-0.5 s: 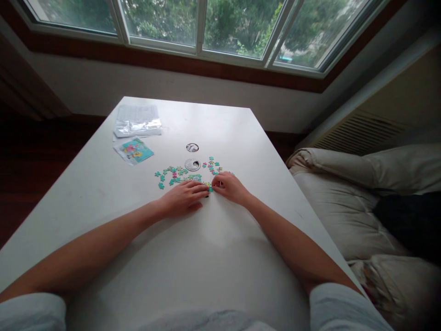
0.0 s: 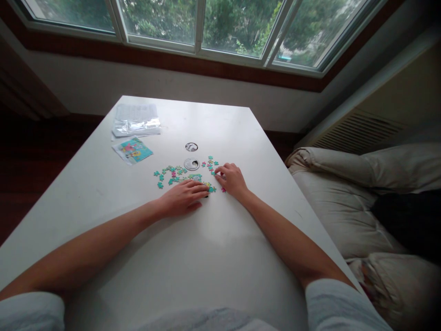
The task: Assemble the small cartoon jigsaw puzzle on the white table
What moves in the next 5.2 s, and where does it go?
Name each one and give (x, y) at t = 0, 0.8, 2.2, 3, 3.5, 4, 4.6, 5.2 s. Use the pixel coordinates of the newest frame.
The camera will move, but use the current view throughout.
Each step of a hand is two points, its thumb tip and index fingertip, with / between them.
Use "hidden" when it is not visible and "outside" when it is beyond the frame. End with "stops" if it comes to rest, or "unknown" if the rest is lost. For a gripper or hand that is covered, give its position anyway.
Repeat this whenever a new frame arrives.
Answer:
left hand: (200, 203)/(211, 196) (201, 204)/(210, 197) (201, 206)/(211, 196) (202, 204)/(212, 196) (196, 189)/(201, 183) (186, 181)/(184, 181) (185, 181)/(183, 182) (188, 184)/(184, 185)
right hand: (216, 176)/(215, 174) (216, 176)/(211, 179) (213, 181)/(210, 181) (212, 182)/(211, 183) (213, 180)/(212, 180) (213, 179)/(213, 178) (215, 178)/(214, 178) (209, 184)/(208, 180)

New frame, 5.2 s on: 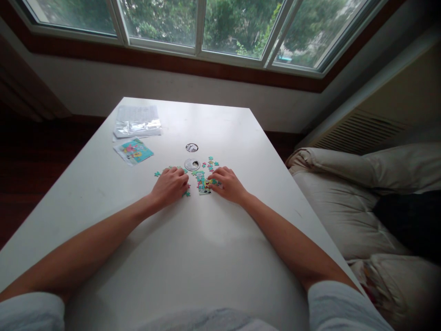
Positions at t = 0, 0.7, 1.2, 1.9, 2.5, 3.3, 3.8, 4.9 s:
pink puzzle piece: hidden hidden hidden hidden hidden (223, 190) (227, 185) (226, 178)
left hand: (189, 185)/(185, 186) (188, 185)/(189, 183) (194, 184)/(193, 182) (196, 186)/(196, 187) (197, 193)/(204, 188) (196, 193)/(204, 189) (194, 188)/(198, 185) (185, 181)/(183, 183)
right hand: (209, 185)/(208, 181) (205, 191)/(199, 182) (204, 192)/(199, 182) (204, 192)/(199, 182) (212, 178)/(210, 178) (225, 182)/(223, 182) (228, 187)/(227, 186) (228, 178)/(227, 177)

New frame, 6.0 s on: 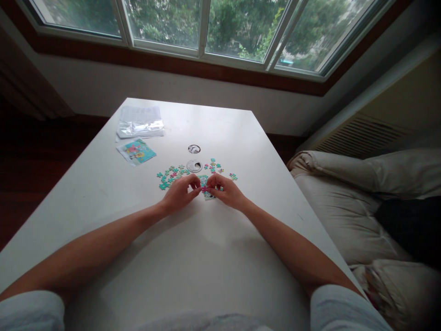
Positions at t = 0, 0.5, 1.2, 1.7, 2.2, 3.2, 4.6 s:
pink puzzle piece: hidden hidden (184, 185) (184, 185) (184, 185) (202, 189) hidden
left hand: (201, 189)/(199, 188) (193, 189)/(194, 190) (175, 175)/(170, 178) (175, 175)/(173, 175) (175, 176)/(175, 176) (203, 189)/(201, 189) (201, 199)/(205, 197)
right hand: (206, 189)/(208, 187) (215, 183)/(215, 183) (218, 182)/(217, 181) (218, 182)/(216, 182) (217, 182)/(216, 182) (213, 185)/(212, 187) (210, 189)/(207, 186)

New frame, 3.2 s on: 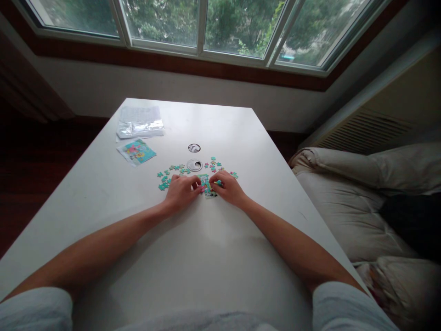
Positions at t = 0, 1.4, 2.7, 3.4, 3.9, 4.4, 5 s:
left hand: (202, 187)/(200, 187) (201, 198)/(205, 195) (194, 186)/(198, 186) (197, 189)/(202, 190) (199, 190)/(199, 190) (197, 189)/(198, 191) (200, 195)/(199, 195)
right hand: (212, 183)/(212, 186) (210, 187)/(207, 185) (210, 187)/(207, 185) (210, 187)/(207, 185) (210, 187)/(207, 184) (210, 187)/(207, 184) (233, 169)/(232, 169)

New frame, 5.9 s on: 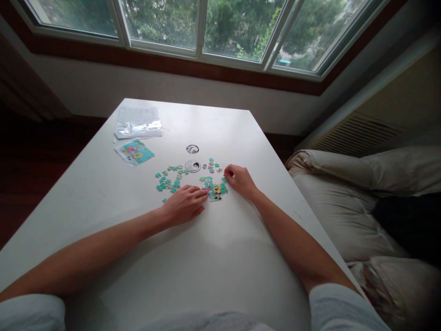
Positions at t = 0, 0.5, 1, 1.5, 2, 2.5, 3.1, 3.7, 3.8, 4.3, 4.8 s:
small teal puzzle piece: (226, 175) (216, 176) (208, 185) (207, 187) (208, 187) hidden hidden hidden hidden hidden hidden
small green puzzle piece: hidden hidden hidden hidden hidden hidden (214, 173) (214, 176) (215, 176) (217, 178) (204, 182)
left hand: (203, 207)/(210, 199) (209, 220)/(218, 207) (209, 221)/(219, 210) (209, 220)/(218, 209) (209, 219)/(218, 209) (207, 219)/(218, 209) (206, 213)/(214, 205) (206, 213)/(214, 206) (206, 213)/(214, 206) (204, 209)/(214, 203) (200, 185)/(199, 185)
right hand: (227, 175)/(225, 175) (220, 178)/(215, 173) (212, 186)/(206, 185) (209, 186)/(206, 187) (207, 187)/(208, 186) (212, 181)/(209, 180) (218, 176)/(217, 174) (218, 177)/(217, 174) (217, 177)/(217, 174) (219, 177)/(218, 177) (206, 186)/(209, 186)

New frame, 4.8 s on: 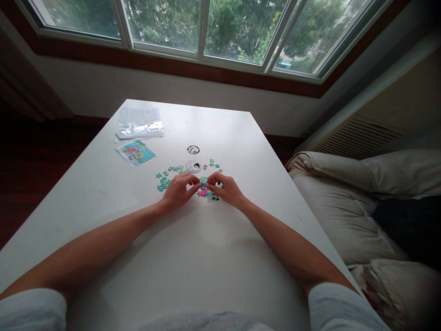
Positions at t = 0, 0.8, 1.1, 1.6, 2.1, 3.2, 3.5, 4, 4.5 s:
left hand: (201, 185)/(200, 185) (199, 185)/(199, 184) (197, 183)/(201, 182) (195, 183)/(198, 182) (196, 185)/(198, 185) (192, 179)/(195, 179) (187, 181)/(190, 179) (189, 184)/(189, 182) (187, 184)/(191, 184)

